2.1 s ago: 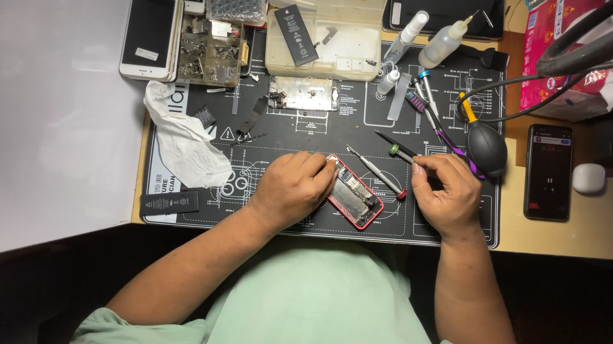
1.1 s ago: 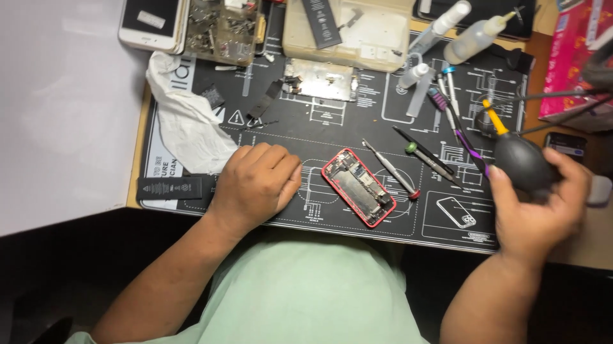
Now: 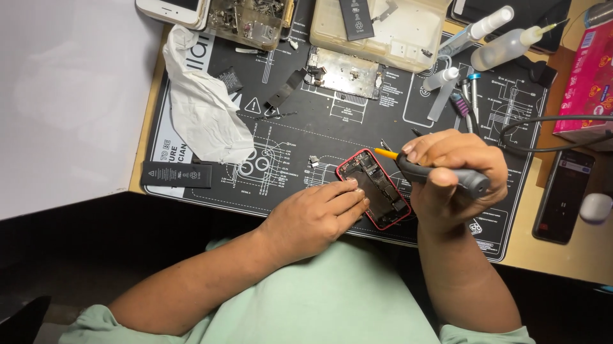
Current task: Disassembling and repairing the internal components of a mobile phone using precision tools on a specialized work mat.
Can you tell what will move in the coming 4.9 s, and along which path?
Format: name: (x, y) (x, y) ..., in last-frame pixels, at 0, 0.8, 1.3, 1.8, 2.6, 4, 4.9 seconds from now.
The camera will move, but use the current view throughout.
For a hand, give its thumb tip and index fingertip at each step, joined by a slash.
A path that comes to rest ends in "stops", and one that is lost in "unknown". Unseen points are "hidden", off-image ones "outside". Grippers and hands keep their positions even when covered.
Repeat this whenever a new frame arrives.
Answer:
black rubber air blower with orange nozzle: (436, 174) (440, 176) (437, 176) (502, 176) (458, 146) (468, 144) (468, 144)
left hand: (346, 209)/(365, 203) (349, 209)/(364, 202) (348, 209)/(364, 202) (360, 217)/(366, 205) (308, 170)/(325, 156) (328, 163)/(326, 155) (361, 155)/(361, 151)
right hand: (442, 180)/(446, 166) (455, 187)/(463, 166) (464, 186)/(465, 170) (471, 163)/(496, 157) (442, 154)/(472, 106) (420, 193)/(430, 177) (413, 206)/(420, 184)

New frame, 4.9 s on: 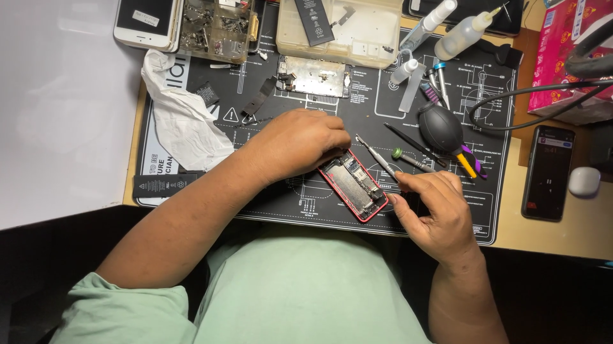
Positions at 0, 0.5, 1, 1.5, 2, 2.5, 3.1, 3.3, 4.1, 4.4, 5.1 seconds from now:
left hand: (338, 152)/(338, 148) (335, 149)/(335, 145) (329, 171)/(330, 154) (328, 170)/(329, 153) (327, 170)/(328, 155) (328, 171)/(328, 153) (328, 170)/(333, 149) (329, 170)/(333, 151) (327, 169)/(327, 158) (327, 168)/(336, 149) (331, 171)/(337, 160)
right hand: (391, 194)/(396, 173) (385, 188)/(385, 167) (358, 162)/(342, 149) (357, 158)/(341, 149) (350, 164)/(337, 152) (358, 168)/(342, 152) (357, 170)/(344, 153) (364, 170)/(352, 156) (347, 173)/(339, 156) (352, 176)/(345, 156) (409, 160)/(410, 154)

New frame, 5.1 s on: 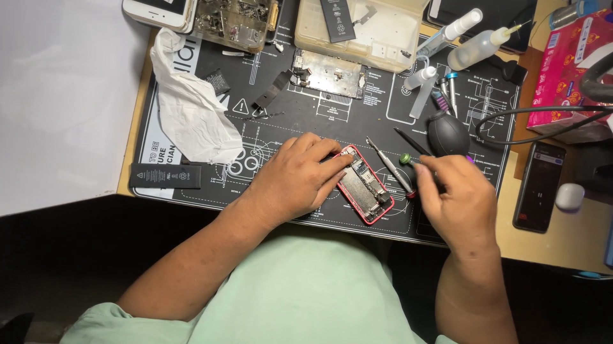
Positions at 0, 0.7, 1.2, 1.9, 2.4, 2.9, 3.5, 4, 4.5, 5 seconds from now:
silver precision screwdriver with red cap: (391, 167) (416, 154) (411, 110) (362, 123) (360, 125) (373, 127) (369, 131) (381, 123) (380, 127) (380, 130)
left hand: (342, 171)/(348, 161) (340, 169)/(343, 157) (254, 107)/(252, 104) (285, 116)/(281, 109) (296, 125)/(294, 113) (312, 142)/(306, 115) (313, 140)/(311, 114) (320, 141)/(314, 116) (321, 141)/(315, 118) (322, 143)/(318, 121)
right hand: (418, 166)/(418, 160) (408, 151)/(413, 131) (387, 114)/(380, 108) (342, 125)/(337, 120) (341, 126)/(335, 120) (348, 130)/(342, 121) (343, 133)/(337, 124) (366, 128)/(358, 124) (363, 132)/(356, 127) (362, 133)/(355, 128)

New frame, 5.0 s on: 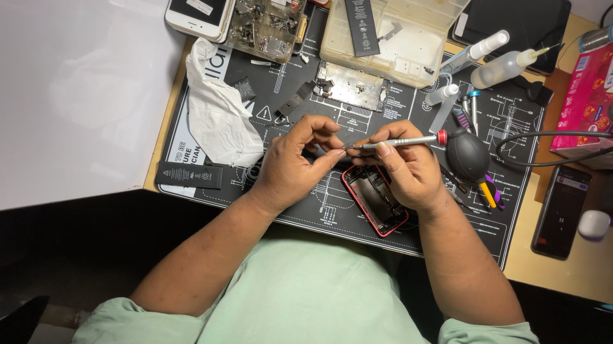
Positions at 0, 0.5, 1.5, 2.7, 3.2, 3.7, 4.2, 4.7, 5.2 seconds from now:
silver precision screwdriver with red cap: (399, 142) (436, 151) (420, 169) (396, 161) (396, 161) (383, 158) stops
left hand: (341, 152)/(338, 131) (345, 159)/(343, 152) (356, 177)/(362, 170) (356, 174)/(359, 168) stops
right hand: (382, 145)/(374, 139) (410, 153)/(408, 144) (398, 168)/(396, 161) (377, 162)/(372, 148) (409, 170)/(413, 164) (385, 159)/(413, 163) (380, 161)/(417, 166) (383, 158)/(412, 160) (388, 158)/(423, 164)

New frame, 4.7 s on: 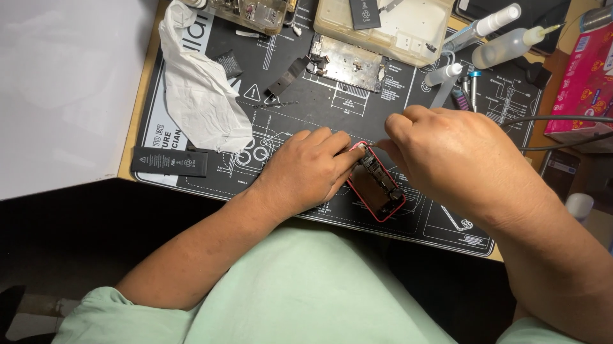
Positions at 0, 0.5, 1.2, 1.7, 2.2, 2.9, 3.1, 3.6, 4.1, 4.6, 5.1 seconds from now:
silver precision screwdriver with red cap: (377, 144) (380, 145) (404, 150) (412, 154) (415, 157) (411, 159) (406, 135) (385, 132) (376, 111) (408, 114) (407, 127)
left hand: (354, 164)/(360, 149) (352, 163)/(359, 150) (351, 164)/(359, 152) (351, 163)/(357, 154) (352, 162)/(359, 153) (357, 159)/(359, 153) (327, 124)/(331, 110) (313, 112)/(321, 102) (296, 99)/(311, 82) (331, 122)/(332, 104) (333, 127)/(336, 123)
right hand: (384, 145)/(414, 147) (388, 144)/(425, 151) (401, 155)/(432, 163) (411, 158)/(442, 165) (413, 161)/(434, 165) (406, 164)/(417, 157) (406, 141)/(413, 134) (374, 139)/(391, 134) (361, 112)/(355, 103) (389, 116)/(380, 104) (394, 132)/(379, 123)

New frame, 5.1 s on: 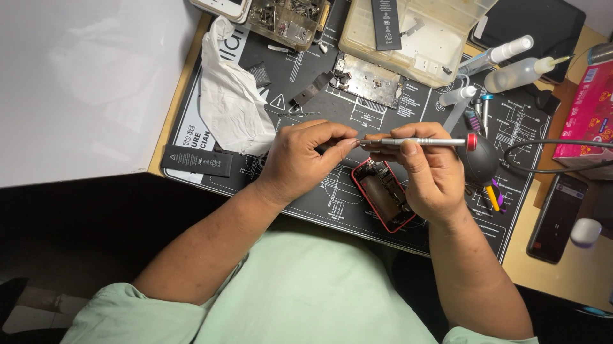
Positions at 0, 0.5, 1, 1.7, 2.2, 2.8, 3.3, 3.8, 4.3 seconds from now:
silver precision screwdriver with red cap: (421, 141) (422, 151) (424, 156) (427, 159) (429, 163) (430, 163) (430, 165) (429, 163) (448, 166)
left hand: (351, 137)/(355, 134) (355, 150)/(360, 152) (358, 154)/(360, 158) (362, 160)/(365, 155) (363, 159)/(369, 159) (363, 160)/(369, 159) (361, 159)/(370, 156) (362, 159)/(370, 156) (359, 151)/(364, 153)
right hand: (410, 145)/(395, 136) (411, 154)/(397, 146) (412, 159)/(400, 150) (417, 162)/(407, 151) (419, 166)/(409, 157) (420, 167)/(411, 156) (418, 167)/(411, 158) (417, 167)/(410, 158) (435, 168)/(428, 158)

